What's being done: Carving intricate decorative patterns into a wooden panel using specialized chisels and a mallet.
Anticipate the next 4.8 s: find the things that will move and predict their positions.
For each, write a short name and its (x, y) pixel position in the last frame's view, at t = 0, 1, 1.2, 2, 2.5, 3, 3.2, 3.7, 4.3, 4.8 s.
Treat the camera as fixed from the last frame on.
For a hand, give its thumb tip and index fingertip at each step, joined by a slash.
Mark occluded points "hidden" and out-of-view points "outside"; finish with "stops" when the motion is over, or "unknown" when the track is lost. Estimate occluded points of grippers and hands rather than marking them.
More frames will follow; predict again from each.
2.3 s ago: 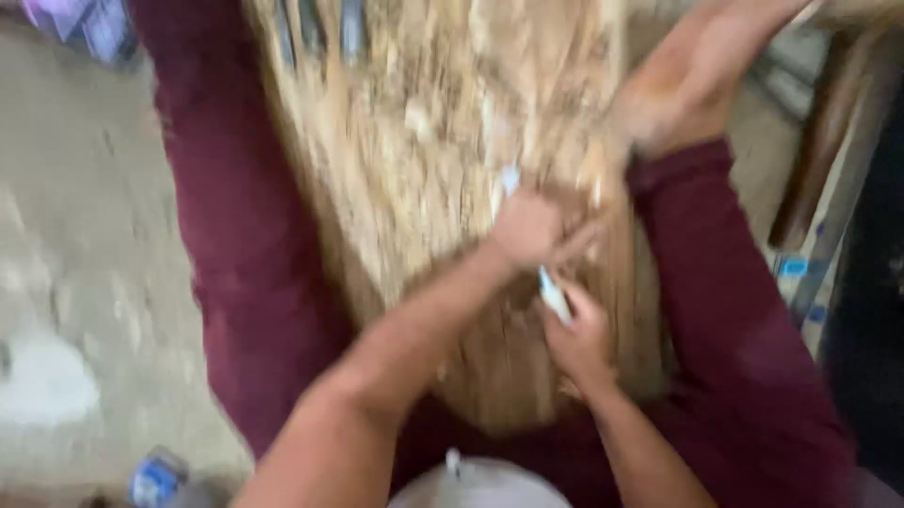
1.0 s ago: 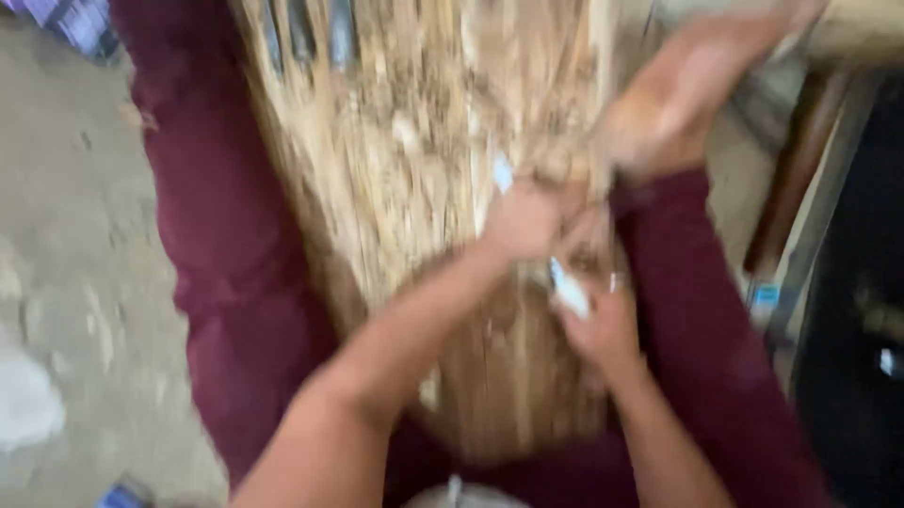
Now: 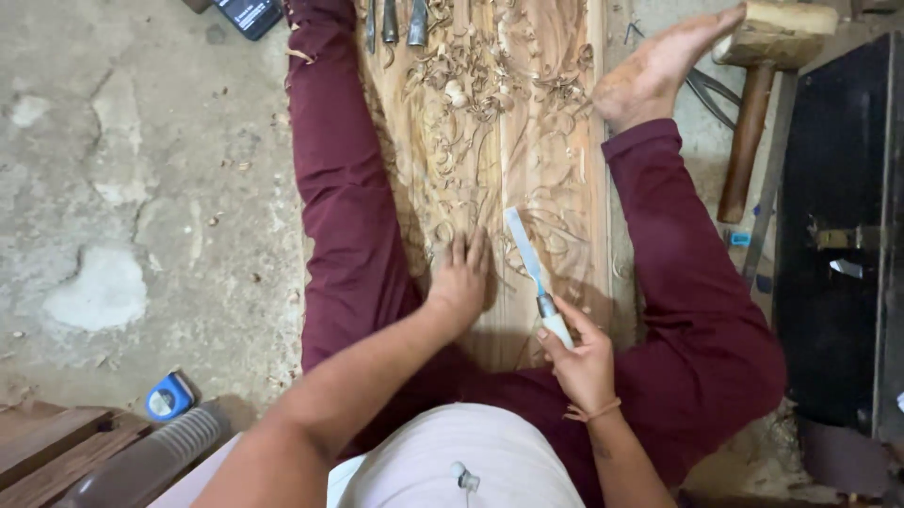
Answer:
white-handled flat chisel: (541, 292) (577, 293) (579, 292) (570, 294) (519, 320) (532, 308) (535, 307) (571, 318) (566, 202) (538, 55)
left hand: (479, 281)/(484, 239) (508, 243)/(496, 217) (549, 269)/(553, 234) (367, 267)/(382, 247) (515, 281)/(536, 268) (503, 248)/(526, 225) (510, 253)/(531, 226) (471, 236)/(494, 195) (376, 286)/(359, 253) (359, 354)/(358, 342)
right hand: (539, 333)/(550, 299) (569, 329)/(586, 302) (572, 333)/(591, 302) (579, 327)/(589, 291) (559, 330)/(529, 303) (543, 330)/(528, 289) (543, 328)/(531, 292) (576, 348)/(564, 301) (560, 247)/(569, 209) (524, 354)/(518, 323)

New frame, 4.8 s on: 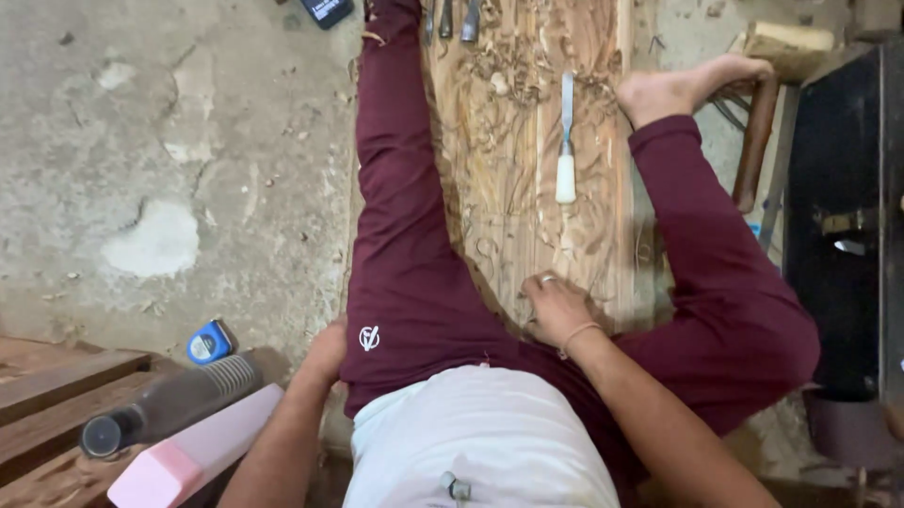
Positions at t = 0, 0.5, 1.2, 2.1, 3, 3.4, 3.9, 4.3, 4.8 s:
left hand: (362, 324)/(362, 316) (365, 336)/(361, 332) (368, 302)/(363, 290) (428, 292)/(417, 268) (393, 377)/(380, 361) (392, 376)/(383, 358) (335, 314)/(343, 301) (369, 401)/(398, 382) (272, 332)/(258, 326)
right hand: (533, 321)/(527, 291) (517, 317)/(519, 318) (509, 292)/(511, 291) (547, 216)/(549, 211) (482, 237)/(483, 202) (487, 237)/(484, 203) (501, 209)/(493, 201) (620, 139)/(622, 101) (672, 168)/(697, 124)

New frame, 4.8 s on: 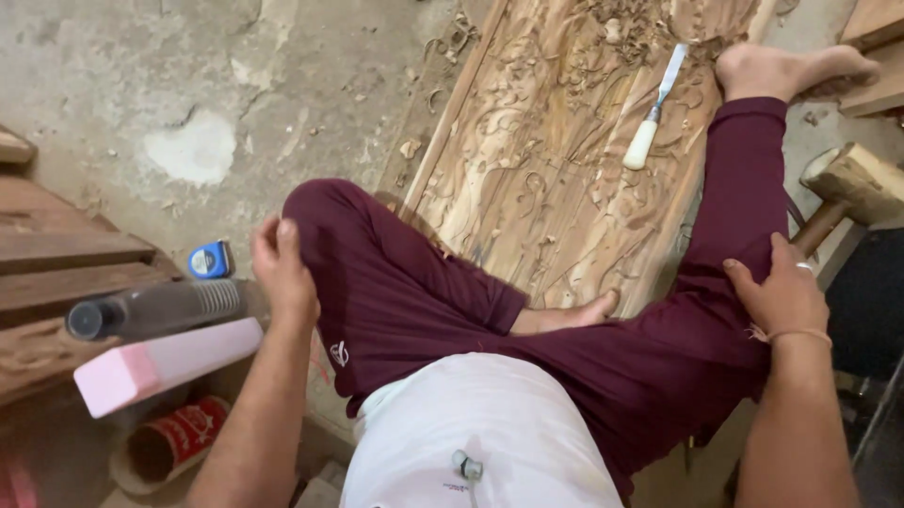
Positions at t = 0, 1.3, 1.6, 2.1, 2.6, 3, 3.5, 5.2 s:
thin all-metal carving chisel: hidden hidden hidden hidden (807, 418) (807, 418) (817, 448) (618, 253)
left hand: (289, 226)/(280, 215) (388, 93)/(381, 88) (367, 63)/(376, 64) (299, 127)/(323, 120) (325, 128)/(339, 119) (324, 124)/(364, 127) (334, 142)/(358, 134) (588, 277)/(608, 259)
right hand: (728, 262)/(774, 233) (720, 299)/(762, 290) (780, 408)/(806, 414) (763, 414)/(788, 408) (718, 411)/(729, 416) (730, 422)/(742, 416) (776, 479)/(785, 477) (667, 292)/(673, 276)

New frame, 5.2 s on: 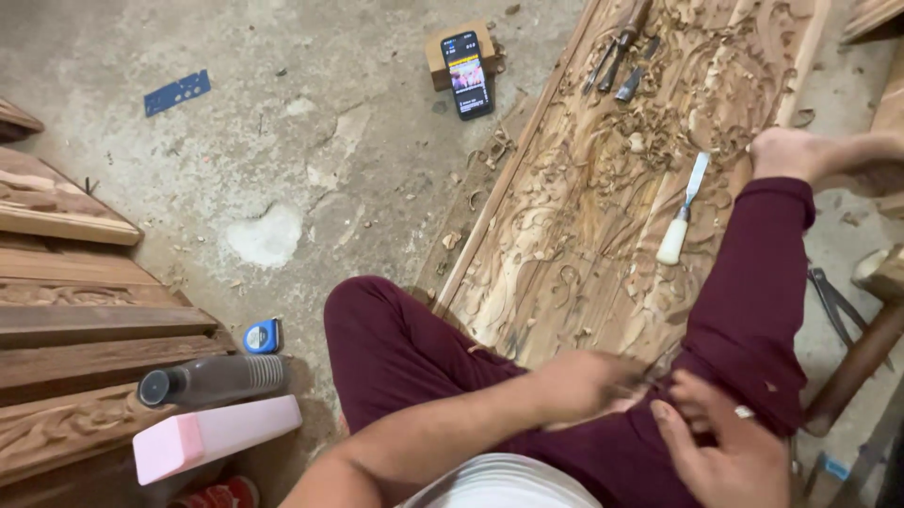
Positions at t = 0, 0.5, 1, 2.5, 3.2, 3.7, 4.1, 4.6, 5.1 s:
wooden mallet: (879, 310) (849, 384) hidden (505, 316) (606, 285) (615, 292) (656, 360) (728, 407) (718, 397)
thin all-metal carving chisel: (643, 378) (446, 309) (436, 287) hidden (496, 330) (515, 337) (538, 351) (569, 369) (570, 372)
left hand: (614, 399)/(636, 379) (451, 314)/(453, 301) (458, 306)/(455, 309) (512, 350)/(525, 333) (507, 349)/(507, 343) (504, 355)/(516, 345) (528, 376)/(543, 367) (571, 388)/(577, 382) (574, 391)/(577, 384)
right hand: (715, 417)/(721, 397) (804, 404)/(858, 394) unknown

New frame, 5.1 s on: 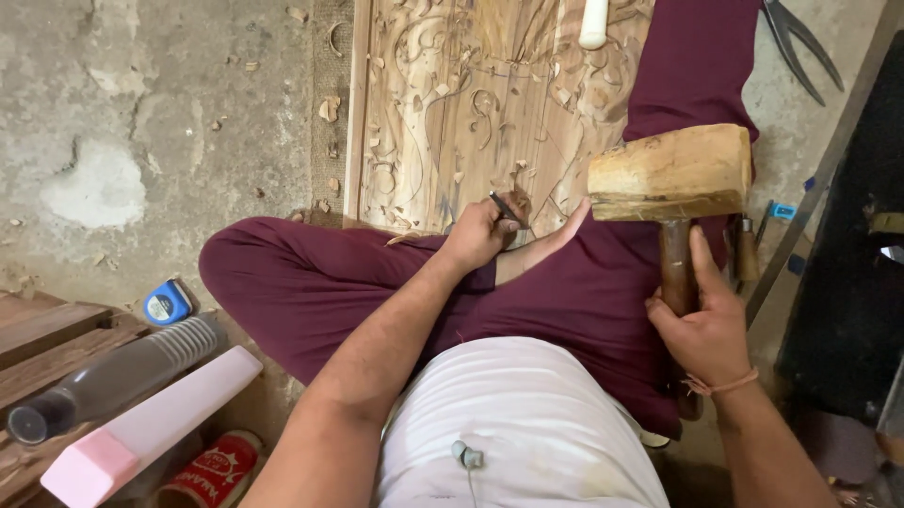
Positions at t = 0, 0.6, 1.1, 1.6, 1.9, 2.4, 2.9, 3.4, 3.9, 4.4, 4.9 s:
wooden mallet: (671, 178) (785, 193) (689, 182) (633, 189) (694, 190) (695, 197) (709, 208) (714, 219) (712, 254) (705, 259) (625, 204)
thin all-metal carving chisel: (506, 210) (537, 218) (504, 203) (491, 177) (483, 161) (514, 156) (533, 162) (556, 166) (420, 91) (435, 172) (437, 171)
left hand: (516, 227)/(517, 218) (524, 235)/(539, 201) (513, 223)/(518, 217) (533, 234)/(542, 218) (505, 189)/(507, 177) (505, 196)/(498, 156) (518, 183)/(515, 163) (536, 189)/(536, 161) (435, 118)/(440, 105) (446, 182)/(450, 178) (442, 184)/(452, 182)
right hand: (651, 301)/(695, 227) (701, 325)/(710, 311) (656, 332)/(719, 254) (642, 322)/(681, 255) (666, 320)/(716, 241) (668, 323)/(722, 250) (665, 324)/(731, 257) (664, 333)/(732, 267) (653, 355)/(721, 300) (655, 365)/(716, 309) (612, 331)/(653, 259)

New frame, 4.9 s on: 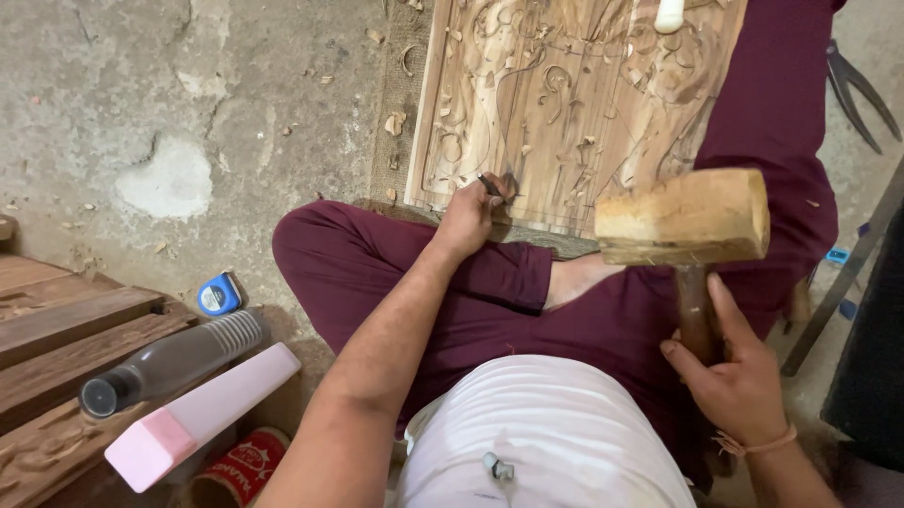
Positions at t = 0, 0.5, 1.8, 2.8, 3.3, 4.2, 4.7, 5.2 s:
wooden mallet: (682, 222) (744, 117) (744, 121) (678, 136) (634, 165) (710, 183) (874, 200) (887, 220)
thin all-metal carving chisel: (489, 186) (488, 192) (504, 195) hidden hidden (544, 210) stops
left hand: (492, 199)/(502, 197) (491, 205)/(502, 200) (510, 202)/(519, 201) (530, 212)/(539, 205) (543, 217)/(551, 202) (547, 220)/(549, 213) (552, 222)/(553, 215) (558, 223)/(562, 218)
right hand: (668, 348)/(711, 277) (691, 278)/(795, 196) (666, 283)/(743, 197) (676, 306)/(720, 220) (650, 312)/(674, 232) (669, 307)/(709, 270) (716, 324)/(798, 276) (738, 345)/(830, 292)

